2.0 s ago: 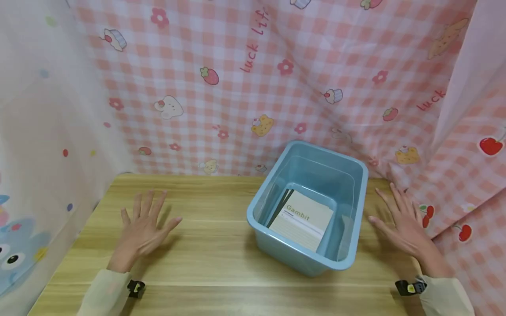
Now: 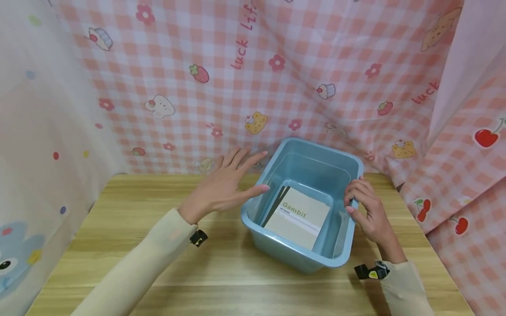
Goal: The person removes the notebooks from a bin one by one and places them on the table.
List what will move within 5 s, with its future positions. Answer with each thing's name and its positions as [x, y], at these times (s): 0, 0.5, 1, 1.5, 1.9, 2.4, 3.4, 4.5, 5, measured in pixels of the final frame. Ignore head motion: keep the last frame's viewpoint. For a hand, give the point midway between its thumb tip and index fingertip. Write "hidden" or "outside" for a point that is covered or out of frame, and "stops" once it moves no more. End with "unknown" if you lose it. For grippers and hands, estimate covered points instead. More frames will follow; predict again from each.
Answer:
left hand: [265, 169] [296, 164] [323, 165] [330, 172] [326, 184] [321, 192] [319, 197] [319, 202] [324, 191]

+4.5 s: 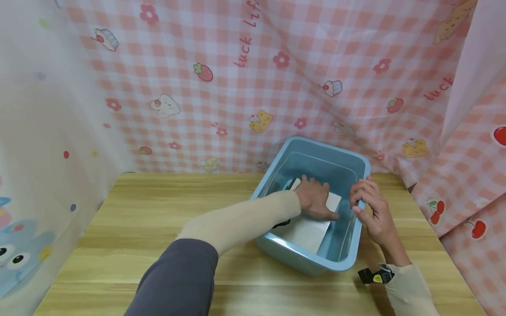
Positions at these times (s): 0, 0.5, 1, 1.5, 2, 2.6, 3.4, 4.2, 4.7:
cream Gambit notebook: [305, 216] [307, 209] [311, 200] [308, 188] [296, 164] [263, 149] [211, 172] [217, 200] [219, 206]
left hand: [326, 202] [330, 191] [334, 178] [333, 162] [320, 132] [286, 114] [232, 140] [235, 173] [238, 177]

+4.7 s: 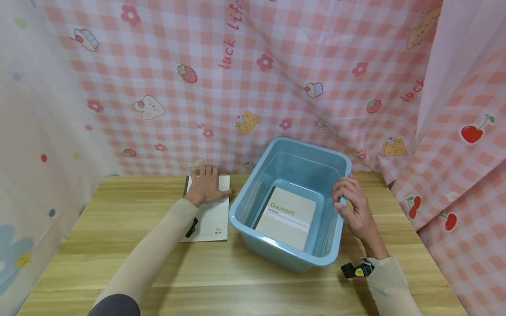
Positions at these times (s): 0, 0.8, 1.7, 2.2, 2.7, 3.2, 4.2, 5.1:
left hand: [226, 178] [232, 177] [246, 157] [266, 151] [294, 151] [316, 159] [312, 184] [308, 200]

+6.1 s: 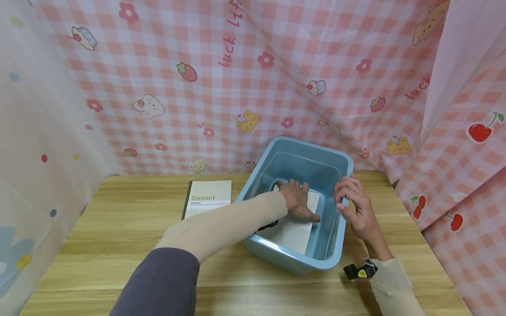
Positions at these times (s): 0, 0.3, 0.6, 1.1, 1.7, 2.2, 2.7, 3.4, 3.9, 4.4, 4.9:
cream Gambit notebook: [289, 219] [291, 214] [292, 209] [292, 199] [293, 188] [294, 176] [281, 157] [234, 156] [195, 173] [164, 190] [154, 204]
left hand: [307, 202] [311, 198] [314, 193] [314, 178] [315, 165] [315, 151] [304, 124] [259, 126] [220, 142] [190, 157] [178, 172]

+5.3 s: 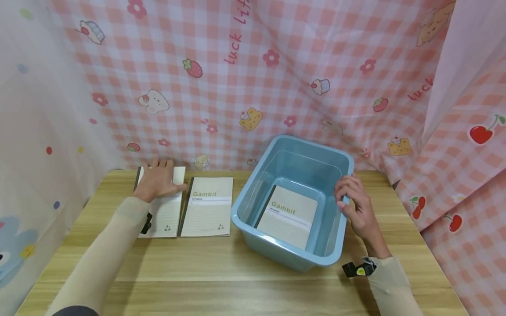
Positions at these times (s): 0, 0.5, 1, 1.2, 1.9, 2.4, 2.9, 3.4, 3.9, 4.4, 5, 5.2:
left hand: [182, 174] [188, 178] [192, 173] [195, 171] [210, 168] [228, 165] unknown

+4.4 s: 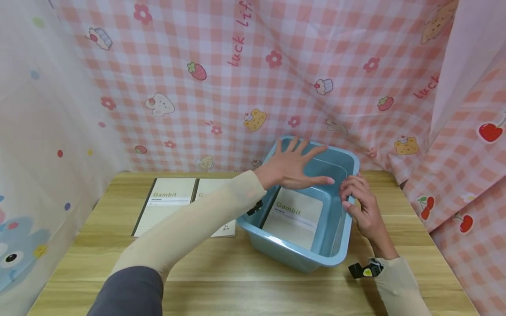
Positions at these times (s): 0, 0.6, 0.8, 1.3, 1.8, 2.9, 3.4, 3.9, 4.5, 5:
cream Gambit notebook: [293, 218] [293, 218] [293, 218] [293, 218] [293, 218] [293, 218] [294, 219] [295, 215] [292, 207] [294, 196]
left hand: [324, 162] [321, 179] [320, 186] [316, 197] [314, 194] [314, 201] [312, 204] [315, 199] [313, 184] [316, 169]

